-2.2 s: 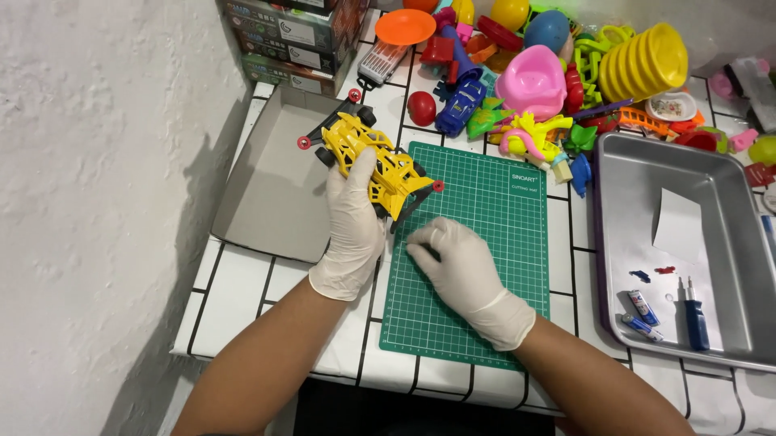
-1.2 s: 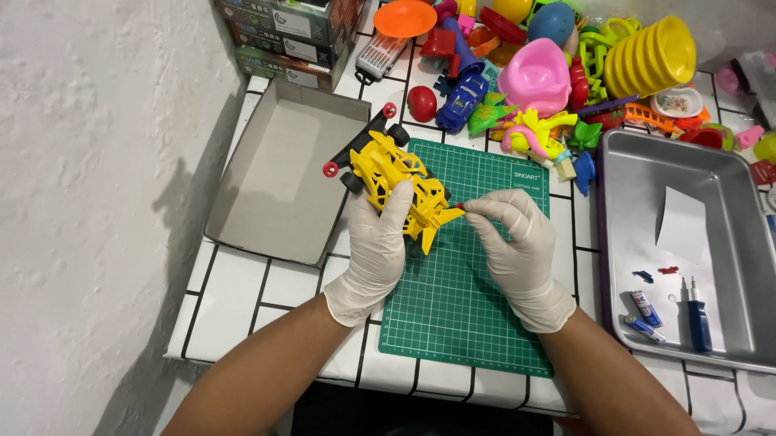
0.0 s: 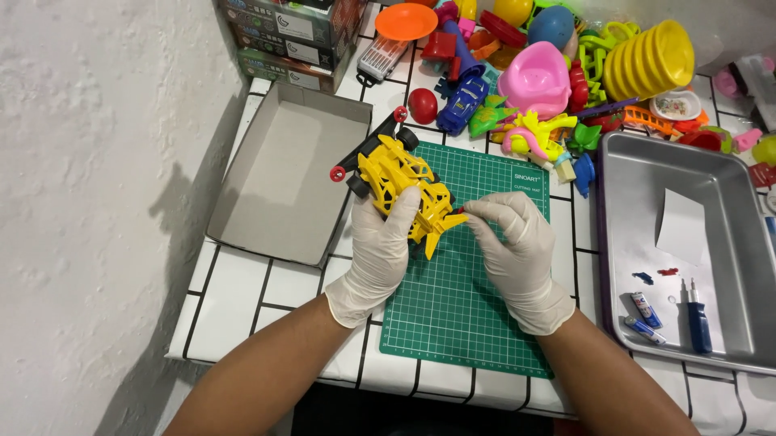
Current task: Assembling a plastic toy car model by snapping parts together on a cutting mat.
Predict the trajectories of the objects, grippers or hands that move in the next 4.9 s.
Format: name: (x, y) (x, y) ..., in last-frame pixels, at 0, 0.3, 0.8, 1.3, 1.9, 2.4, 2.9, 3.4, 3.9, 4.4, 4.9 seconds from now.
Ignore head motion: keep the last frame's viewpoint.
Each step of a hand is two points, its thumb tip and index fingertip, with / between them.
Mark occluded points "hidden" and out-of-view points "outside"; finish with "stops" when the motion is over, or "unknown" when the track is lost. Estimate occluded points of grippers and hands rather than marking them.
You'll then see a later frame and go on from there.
yellow toy race car: (401, 188) (402, 188) (400, 187) (392, 179) (403, 182) (402, 181) (400, 181) (388, 169) (387, 170) (385, 165) (397, 171)
left hand: (427, 187)/(398, 152) (430, 190)/(399, 153) (427, 189)/(399, 155) (411, 173)/(393, 152) (418, 173)/(402, 150) (416, 166)/(401, 149) (413, 162)/(399, 150) (394, 150)/(384, 144) (387, 144)/(382, 146) (382, 146)/(382, 143) (394, 151)/(392, 143)
right hand: (465, 211)/(468, 203) (464, 213)/(467, 205) (461, 213)/(466, 212) (472, 214)/(481, 207) (468, 214)/(463, 211) (466, 215)/(465, 215) (463, 214)/(466, 216) (458, 221)/(453, 215) (431, 246)/(432, 239) (433, 244)/(429, 222) (430, 241)/(430, 220)

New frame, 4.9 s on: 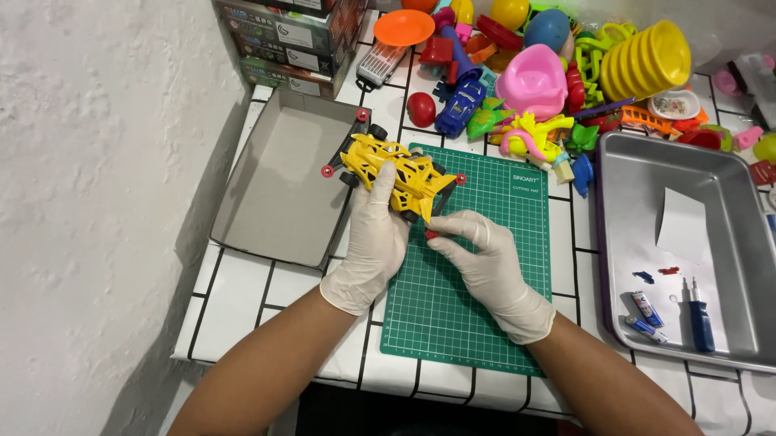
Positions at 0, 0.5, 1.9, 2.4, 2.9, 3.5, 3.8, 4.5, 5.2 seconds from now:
yellow toy race car: (394, 173) (395, 173) (394, 174) (393, 173) (396, 174) (419, 192) (447, 218) (477, 229) (485, 231)
small red guide roller: (432, 234) (431, 233) (430, 231) (430, 231) (431, 232) (428, 255) (430, 280) (443, 280) (457, 279)
left hand: (390, 153)/(389, 145) (392, 154)/(391, 145) (389, 151)/(387, 145) (388, 153)/(387, 146) (391, 152)/(389, 145) (423, 169)/(417, 165) (468, 200)/(456, 202) (492, 223)/(479, 224) (490, 231)/(464, 226)
right hand: (429, 242)/(428, 221) (429, 242)/(430, 222) (427, 237)/(430, 220) (428, 240)/(430, 219) (425, 240)/(432, 222) (490, 198)/(489, 183) (472, 210)/(469, 194) (489, 211)/(494, 198) (492, 218)/(503, 206)

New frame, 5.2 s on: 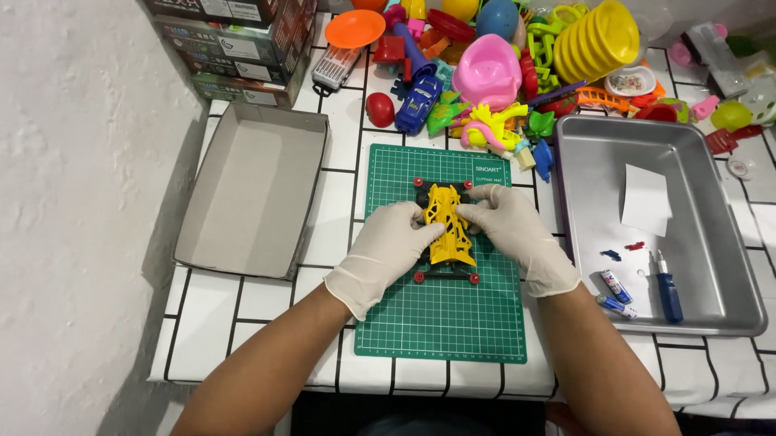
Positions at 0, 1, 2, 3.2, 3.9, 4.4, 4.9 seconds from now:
yellow toy race car: (446, 225) (448, 236) (444, 227) (446, 224) (444, 209) (446, 253) (445, 241)
small red guide roller: (420, 276) (420, 287) (417, 276) (418, 273) (419, 256) (419, 305) (418, 291)
left hand: (446, 226)/(426, 222) (438, 223)/(419, 204) (432, 230)/(430, 215) (436, 234)/(435, 221) (426, 219)/(437, 188) (393, 194)/(413, 174) (392, 195)/(412, 178)
right hand: (453, 212)/(466, 198) (457, 213)/(461, 191) (451, 244)/(443, 203) (456, 239)/(451, 219) (463, 228)/(448, 194) (448, 255)/(443, 231) (448, 252)/(446, 228)

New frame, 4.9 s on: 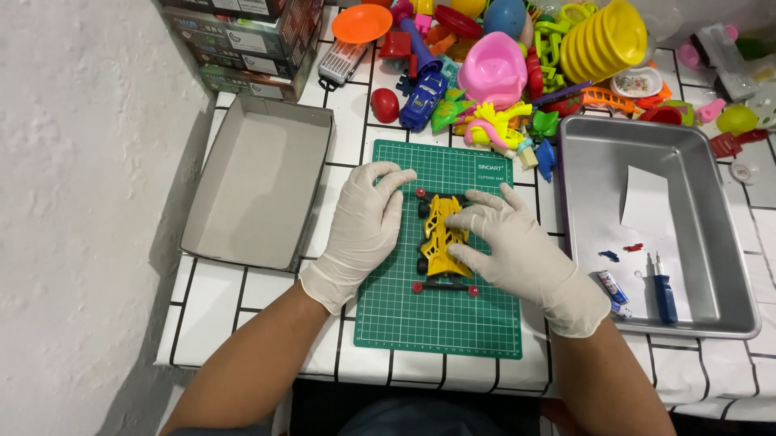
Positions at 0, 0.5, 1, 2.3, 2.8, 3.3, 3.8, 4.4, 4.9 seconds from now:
yellow toy race car: (445, 239) (444, 189) (443, 253) (446, 229) (446, 229) (446, 229) (445, 230) (449, 235) (346, 190)
shallow gray cardboard box: (259, 182) (259, 182) (259, 182) (260, 182) (288, 198) (311, 204) stops
small red guide roller: (417, 287) (417, 234) (413, 303) (416, 277) (416, 277) (416, 277) hidden hidden hidden
left hand: (394, 192)/(414, 175) (396, 192)/(414, 176) (408, 197)/(419, 181) (326, 227)/(296, 201) (345, 247)/(339, 231) (398, 252)/(382, 208) (437, 242)/(421, 235) (435, 240)/(428, 234) (333, 196)/(324, 193)
right hand: (448, 249)/(447, 225) (440, 239)/(441, 197) (439, 260)/(445, 237) (475, 202)/(475, 195) (487, 234)/(487, 225) (488, 258)/(482, 247) (465, 244)/(471, 237) (464, 244)/(469, 243) (354, 205)/(371, 205)

